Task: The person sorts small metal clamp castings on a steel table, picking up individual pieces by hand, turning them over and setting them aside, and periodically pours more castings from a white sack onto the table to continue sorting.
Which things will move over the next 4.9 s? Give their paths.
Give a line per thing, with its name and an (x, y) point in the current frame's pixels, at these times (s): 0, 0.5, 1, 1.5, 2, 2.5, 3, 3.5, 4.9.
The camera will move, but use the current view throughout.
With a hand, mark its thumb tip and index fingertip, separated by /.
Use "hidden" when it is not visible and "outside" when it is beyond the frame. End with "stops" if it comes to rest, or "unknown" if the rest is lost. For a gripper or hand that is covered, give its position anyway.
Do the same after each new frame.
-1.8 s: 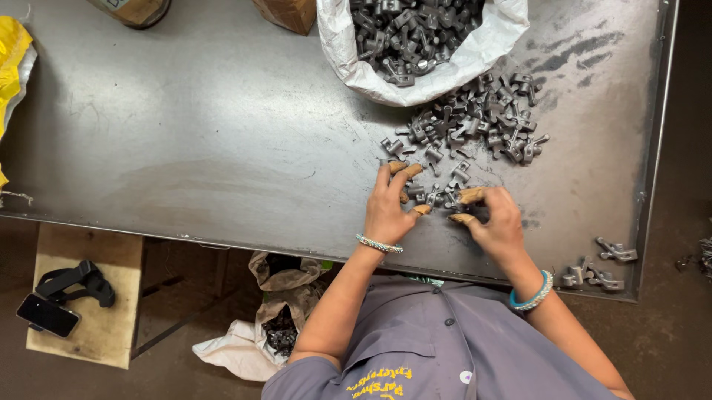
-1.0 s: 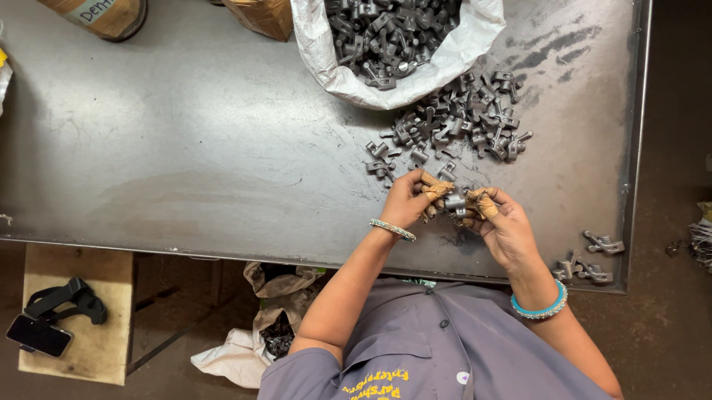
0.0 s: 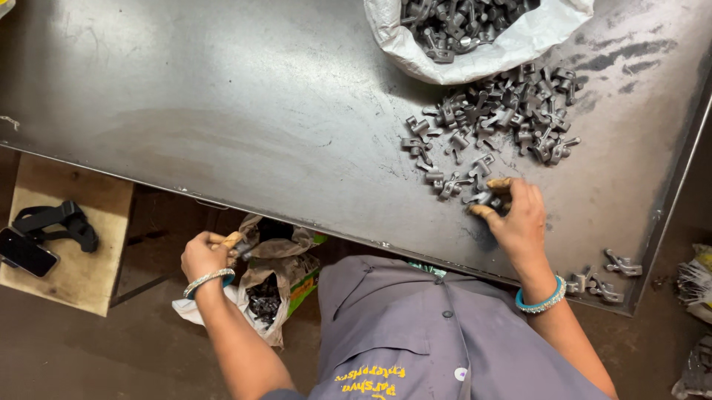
small metal clamp casting: (481, 200) (491, 207) (496, 212) (487, 184) (508, 192) (474, 187) hidden hidden hidden
left hand: (227, 243)/(227, 239) (236, 235)/(225, 247) (174, 193)/(168, 208) (426, 192)/(413, 122) (425, 187)/(420, 126) (420, 182)/(420, 118) (412, 180)/(414, 119) (400, 174)/(409, 118) (411, 194)/(418, 139)
right hand: (473, 208)/(493, 186) (492, 215)/(504, 202) (515, 208)/(514, 195) (486, 193)/(490, 168) (527, 188)/(511, 180) (521, 173)/(486, 176) (463, 158)/(483, 130) (452, 201)/(472, 181) (460, 194)/(468, 182)

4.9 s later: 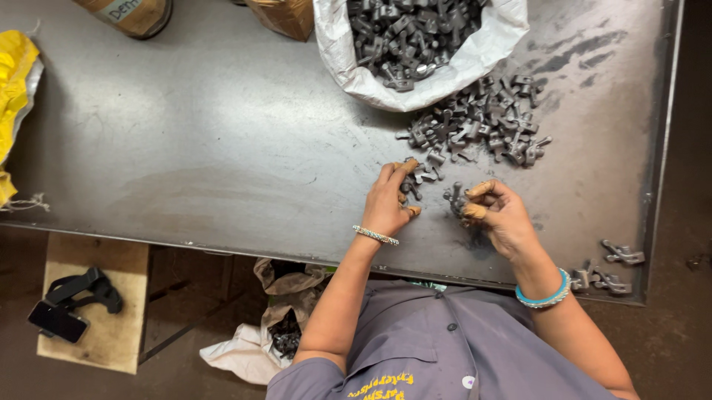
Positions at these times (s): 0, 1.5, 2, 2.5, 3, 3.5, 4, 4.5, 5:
small metal clamp casting: hidden hidden hidden (438, 198) (467, 198) (451, 196) hidden hidden hidden
small metal clamp casting: hidden hidden hidden hidden hidden hidden (426, 157) (474, 201) (465, 208)
left hand: (419, 214)/(416, 162) (448, 214)/(442, 194) (444, 207)/(443, 202) (405, 139)/(402, 118) (446, 207)/(451, 188) (446, 195)/(440, 188) (417, 153)/(416, 114) (430, 186)/(426, 142) (446, 217)/(445, 195)
right hand: (466, 207)/(472, 194) (503, 193)/(506, 181) (488, 201)/(484, 197) (444, 213)/(441, 193) (485, 197)/(483, 183) (464, 201)/(461, 191) (424, 172)/(425, 159) (487, 213)/(499, 199) (491, 211)/(495, 198)

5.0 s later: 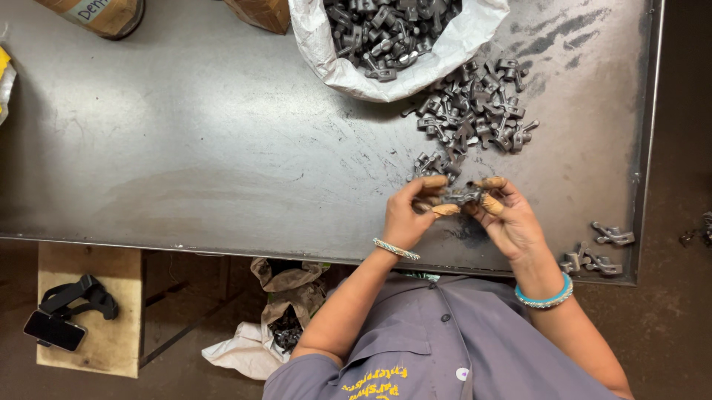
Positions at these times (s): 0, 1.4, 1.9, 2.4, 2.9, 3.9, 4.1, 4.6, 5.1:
small metal clamp casting: hidden hidden hidden hidden (460, 175) (440, 166) hidden hidden hidden
small metal clamp casting: hidden hidden hidden hidden hidden hidden (433, 171) (477, 185) (445, 185)
left hand: (441, 208)/(439, 184) (417, 192)/(412, 172) (436, 206)/(441, 183) (393, 103)/(382, 77) (433, 190)/(423, 159) (432, 166)/(416, 161) (403, 127)/(389, 99) (446, 195)/(439, 166) (440, 187)/(428, 181)
right hand: (487, 198)/(491, 185) (468, 194)/(464, 185) (461, 196)/(454, 191) (472, 146)/(454, 117) (464, 188)/(472, 166) (457, 186)/(456, 164) (438, 182)/(436, 161) (496, 189)/(502, 170) (457, 188)/(453, 175)

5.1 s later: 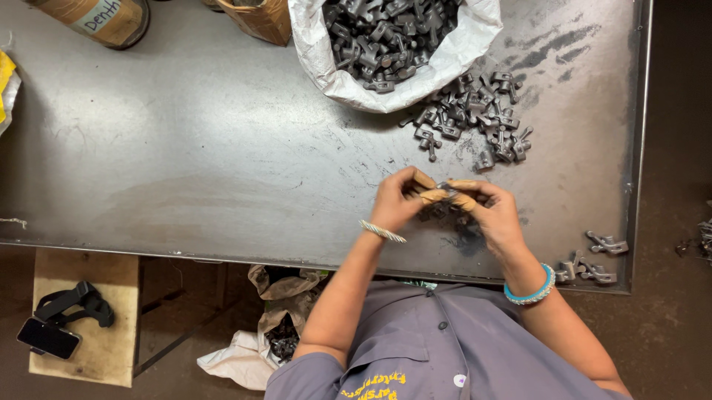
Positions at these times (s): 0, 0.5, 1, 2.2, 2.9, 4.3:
small metal clamp casting: hidden (443, 197) (463, 204) hidden hidden hidden
small metal clamp casting: hidden hidden hidden (441, 195) (455, 212) hidden
left hand: (441, 194)/(429, 188) (408, 152)/(390, 126) (427, 226)/(427, 185) (387, 143)/(380, 122) (441, 211)/(439, 178) (422, 183)/(422, 178)
right hand: (458, 195)/(454, 182) (449, 198)/(441, 186) (459, 214)/(468, 198) (446, 211)/(464, 194) (473, 214)/(477, 201) (476, 199)/(467, 204)

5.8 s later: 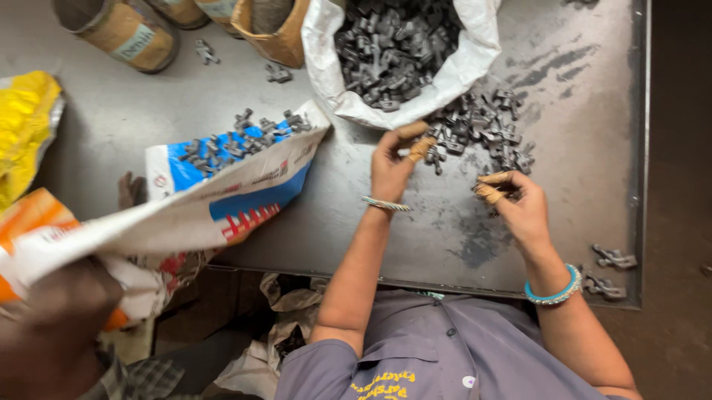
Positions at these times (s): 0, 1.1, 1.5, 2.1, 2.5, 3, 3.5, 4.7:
white woven sack of castings: (398, 53) (415, 70) (424, 75) (413, 142) stops
heap of metal clamp castings: (243, 139) (243, 139) (243, 139) (243, 139) (314, 195) (298, 199) (384, 214) (429, 229)
left hand: (428, 145)/(422, 124) (344, 37)/(344, 38) (397, 43)/(390, 34) (349, 182)/(321, 176) (288, 200)/(248, 198) (292, 222)/(254, 210) (383, 220)/(351, 199) (340, 179)/(319, 160)
right hand: (484, 191)/(483, 181) (467, 35)/(462, 30) (501, 26)/(494, 15) (500, 98)/(498, 94) (341, 175)/(337, 153) (298, 192)/(286, 162) (384, 198)/(374, 177) (347, 148)/(340, 126)

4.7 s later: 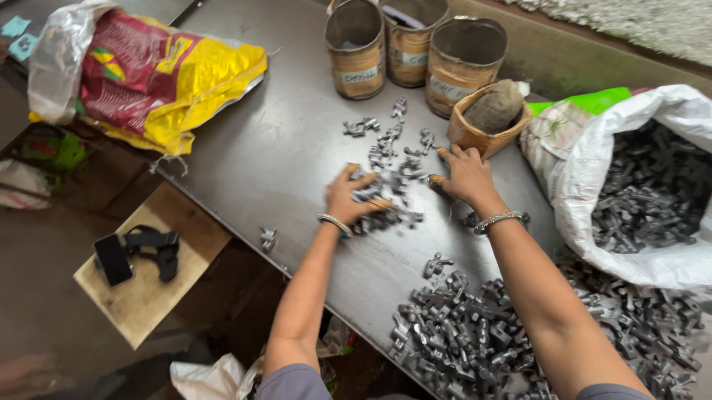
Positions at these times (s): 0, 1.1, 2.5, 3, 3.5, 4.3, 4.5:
heap of metal clamp castings: (473, 339) (458, 320) (419, 262) (449, 274) (516, 276) (516, 279) (520, 284)
left hand: (394, 204)/(382, 169) (474, 225)/(484, 198) (345, 306)/(342, 241) (413, 349)/(392, 263) (484, 325)/(463, 264) (449, 256)/(427, 221) (466, 250)/(463, 231)
right hand: (424, 172)/(431, 142) (469, 291)/(468, 254) (409, 361)/(387, 331) (464, 365)/(447, 347) (547, 368)/(547, 338) (504, 395)/(503, 373) (500, 391)/(501, 370)

